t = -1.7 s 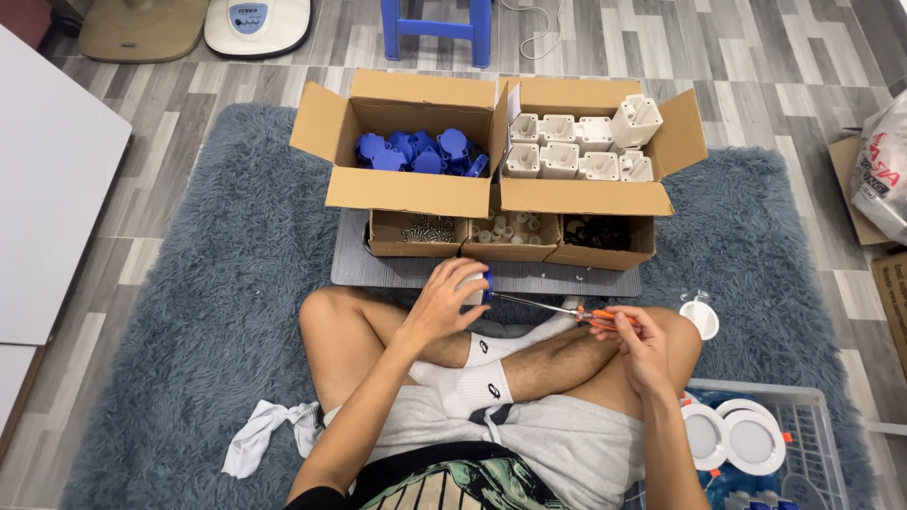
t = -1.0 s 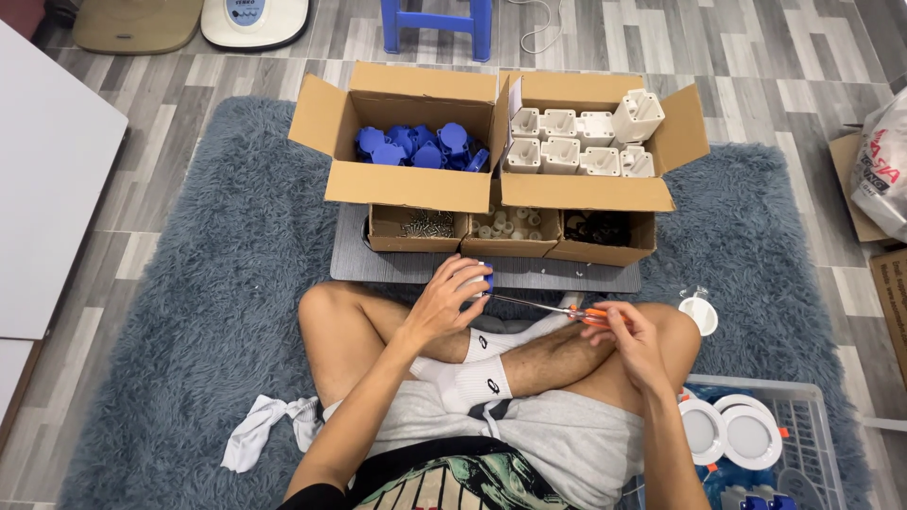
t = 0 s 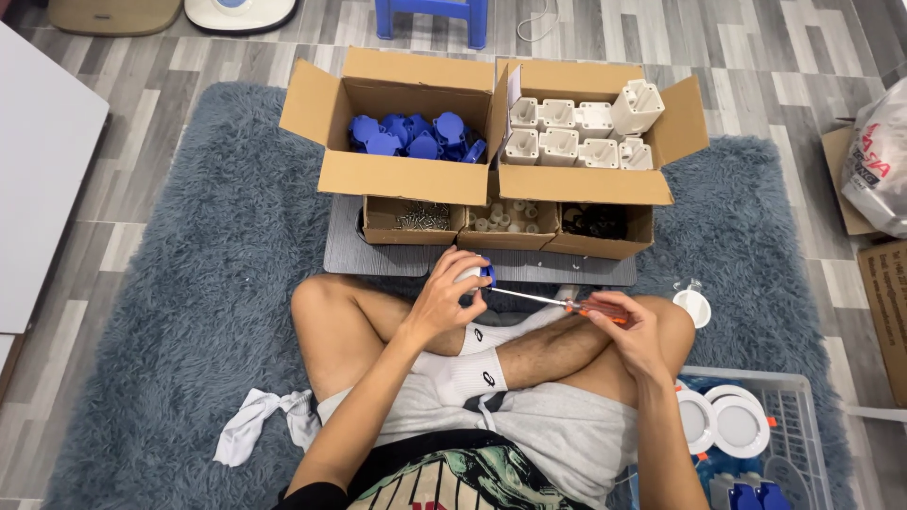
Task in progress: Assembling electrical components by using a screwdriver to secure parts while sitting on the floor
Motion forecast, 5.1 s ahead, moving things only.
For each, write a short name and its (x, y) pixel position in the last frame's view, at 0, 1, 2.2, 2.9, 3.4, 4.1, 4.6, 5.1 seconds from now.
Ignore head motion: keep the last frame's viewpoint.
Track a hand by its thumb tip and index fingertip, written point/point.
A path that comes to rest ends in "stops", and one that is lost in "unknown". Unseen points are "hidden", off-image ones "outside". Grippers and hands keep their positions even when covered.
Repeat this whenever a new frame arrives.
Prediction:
orange-handled screwdriver: (571, 305) (582, 312) (516, 349) (508, 347) (500, 345) (496, 355) (522, 381) (511, 390)
blue socket cap with black insert: (488, 275) (485, 264) (506, 288) (493, 354) (448, 339) (433, 339) (405, 343) (414, 344)
white socket housing: (469, 276) hidden hidden (486, 283) stops
left hand: (480, 290)/(490, 282) (490, 287)/(495, 278) (499, 307)/(518, 283) (501, 377)/(499, 349) (466, 359)/(443, 337) (413, 336)/(431, 318) (410, 333)/(416, 329) (435, 334)/(429, 332)
right hand: (588, 316)/(594, 296) (607, 314)/(599, 309) (512, 368)/(513, 354) (512, 342)/(504, 327) (571, 319)/(563, 307) (492, 372)/(495, 357) (529, 396)/(523, 378) (515, 403)/(513, 386)

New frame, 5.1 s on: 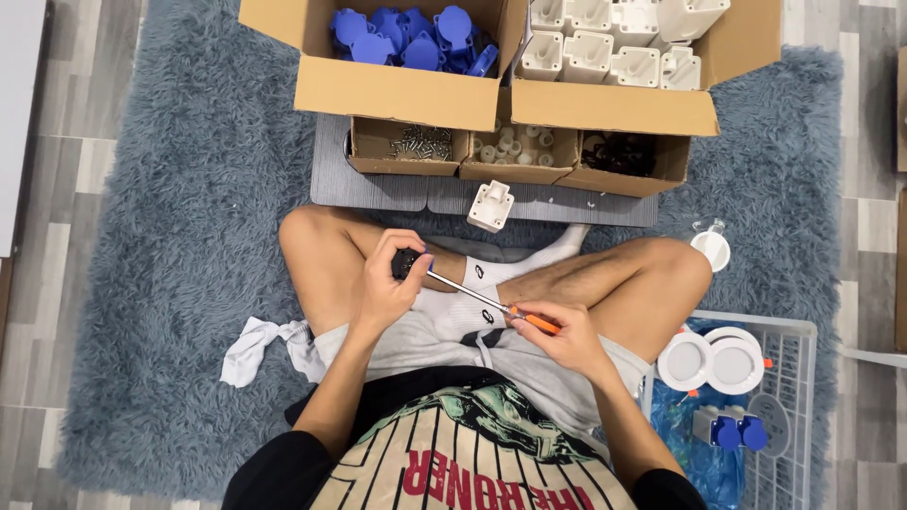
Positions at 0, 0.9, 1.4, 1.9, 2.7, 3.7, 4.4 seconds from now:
orange-handled screwdriver: (510, 312) (507, 312) (497, 326) (492, 318) (494, 314) (497, 322) (498, 312)
blue socket cap with black insert: (407, 264) (407, 262) (409, 263) (405, 255) (409, 250) (418, 249) (416, 243)
left hand: (430, 253)/(423, 250) (433, 251)/(424, 258) (433, 249)/(427, 262) (427, 241)/(422, 252) (436, 240)/(425, 249) (445, 238)/(435, 248) (446, 229)/(433, 241)
right hand: (513, 324)/(513, 307) (512, 325)/(511, 310) (508, 325)/(495, 332) (504, 327)/(489, 320) (496, 326)/(494, 310) (508, 321)/(492, 326) (500, 326)/(501, 306)

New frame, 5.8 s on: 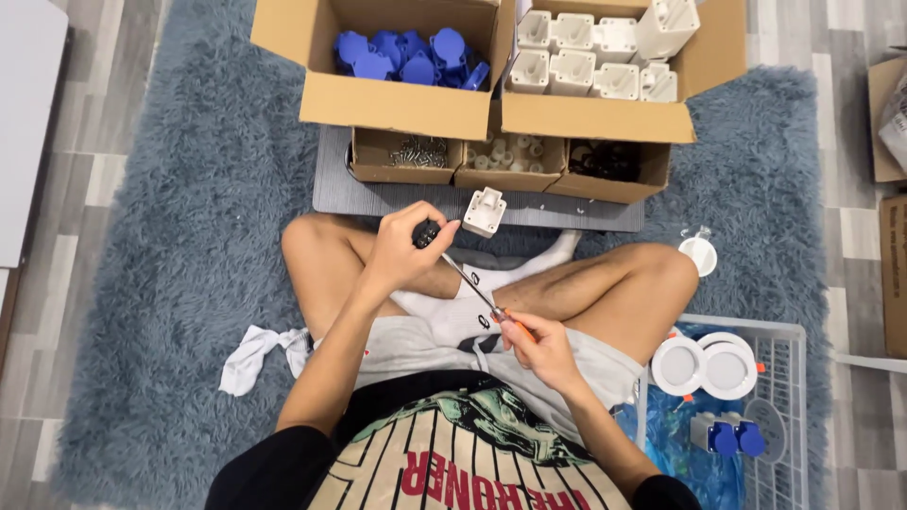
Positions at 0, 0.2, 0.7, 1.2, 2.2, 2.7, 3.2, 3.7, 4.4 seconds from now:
orange-handled screwdriver: (500, 313) (500, 317) (493, 314) (493, 317) (485, 270) stops
blue socket cap with black insert: (427, 234) (423, 234) (427, 234) (396, 246) (472, 293) (473, 308) (482, 293) (402, 92) hidden
left hand: (454, 224)/(442, 235) (450, 223)/(438, 233) (450, 231)/(437, 242) (411, 235)/(410, 238) (472, 272)/(483, 278) (457, 271)/(465, 304) (473, 293)/(489, 269) (428, 120)/(422, 83) (501, 247)/(474, 190)
right hand: (510, 325)/(499, 312) (508, 330)/(502, 314) (505, 323)/(491, 315) (499, 333)/(494, 316) (453, 309)/(466, 266) (500, 298)/(478, 298) (464, 309)/(488, 270) (490, 304)/(513, 260) (497, 281)/(515, 251)

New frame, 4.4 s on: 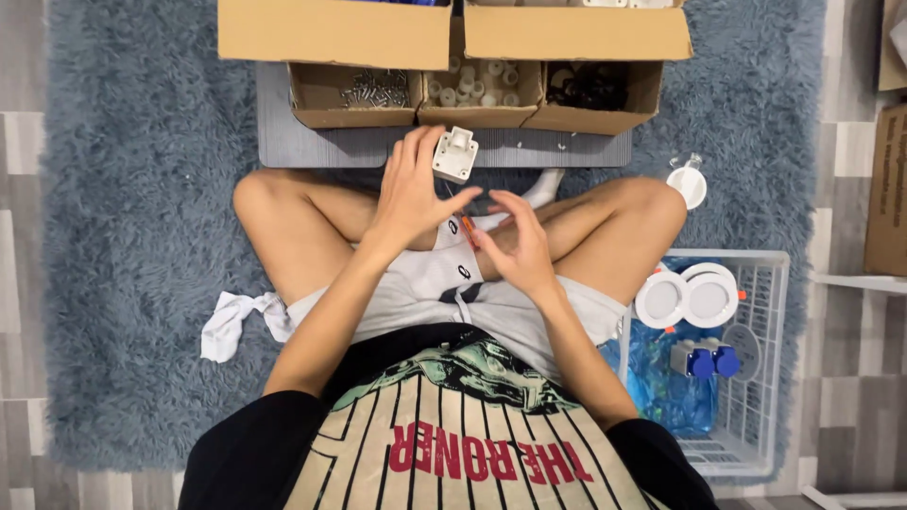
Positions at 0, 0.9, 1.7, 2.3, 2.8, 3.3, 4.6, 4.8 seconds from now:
white socket housing: (455, 154) outside hidden hidden hidden hidden outside outside
white socket with blue cap: (692, 360) (692, 360) (692, 360) (692, 360) (692, 360) (737, 367) (448, 173) (446, 177)
left hand: (477, 192)/(443, 127) (478, 243)/(481, 227) (468, 260)/(472, 239) (466, 265)/(480, 250) (492, 257)/(493, 240) (482, 261)/(485, 246) (453, 173)/(438, 164) (454, 172)/(444, 159)
right hand: (476, 230)/(494, 195) outside outside (788, 46)/(839, 16) (762, 347)/(780, 353) (719, 356)/(754, 361) (446, 194)/(454, 154) (444, 194)/(453, 156)

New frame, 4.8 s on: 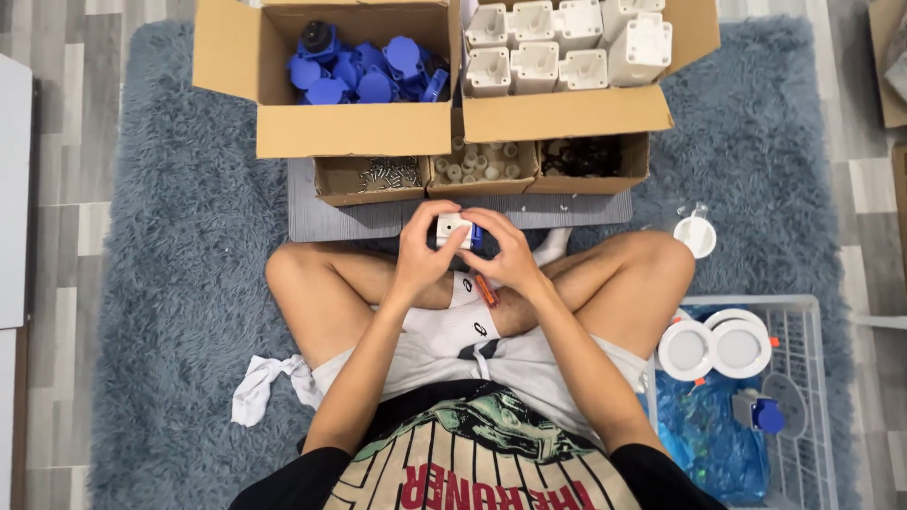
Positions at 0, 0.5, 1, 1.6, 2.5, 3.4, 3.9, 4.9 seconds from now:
orange-handled screwdriver: (482, 286) (482, 286) (482, 286) (482, 286) (482, 286) (482, 286) (488, 283) (522, 269)
white socket with blue cap: (458, 232) (460, 233) (464, 236) (466, 238) (469, 239) (479, 235) (453, 223) (450, 210)
left hand: (465, 228)/(455, 217) (461, 232)/(449, 224) (455, 238)/(466, 223) (465, 239)/(469, 226) (460, 238)/(476, 227) (500, 199)/(484, 208) (468, 294)/(479, 280) (478, 275)/(481, 259)
right hand: (457, 248)/(463, 214) (459, 249)/(464, 216) (461, 248)/(468, 215) (461, 248)/(468, 215) (461, 250)/(471, 215) (461, 246)/(474, 218) (450, 245)/(461, 202) (532, 279)/(527, 264)

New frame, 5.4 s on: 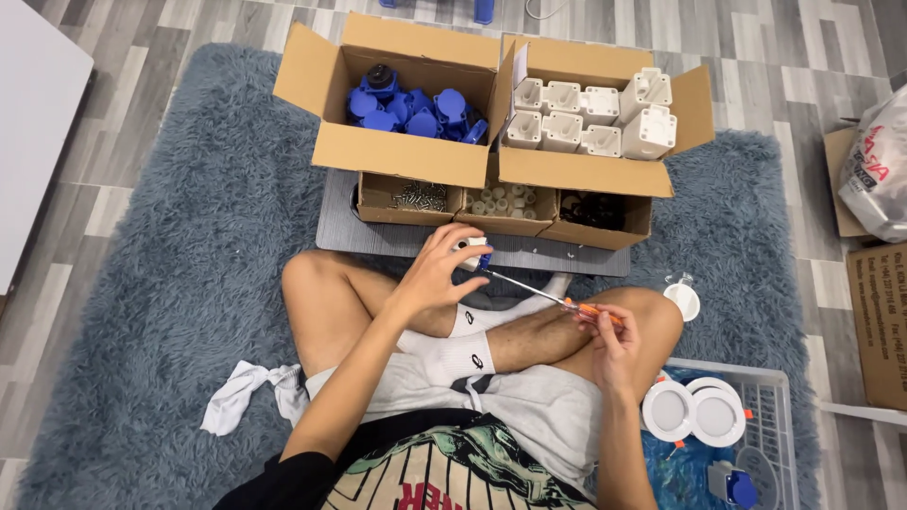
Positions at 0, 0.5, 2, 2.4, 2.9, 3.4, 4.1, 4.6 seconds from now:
orange-handled screwdriver: (570, 303) (567, 301) (561, 296) (564, 294) (566, 297) (569, 297) (572, 296) (574, 281)
left hand: (485, 280)/(491, 251) (481, 271)/(483, 254) (472, 272)/(484, 238) (474, 275)/(483, 241) (479, 273)/(482, 241) (481, 260)/(488, 242) (440, 208)/(437, 212) (475, 262)/(480, 224)
right hand: (606, 315)/(601, 306) (603, 309)/(599, 302) (585, 297)/(582, 286) (587, 294)/(585, 286) (587, 296)/(583, 293) (592, 298)/(588, 291) (593, 305)/(593, 289) (611, 294)/(603, 285)

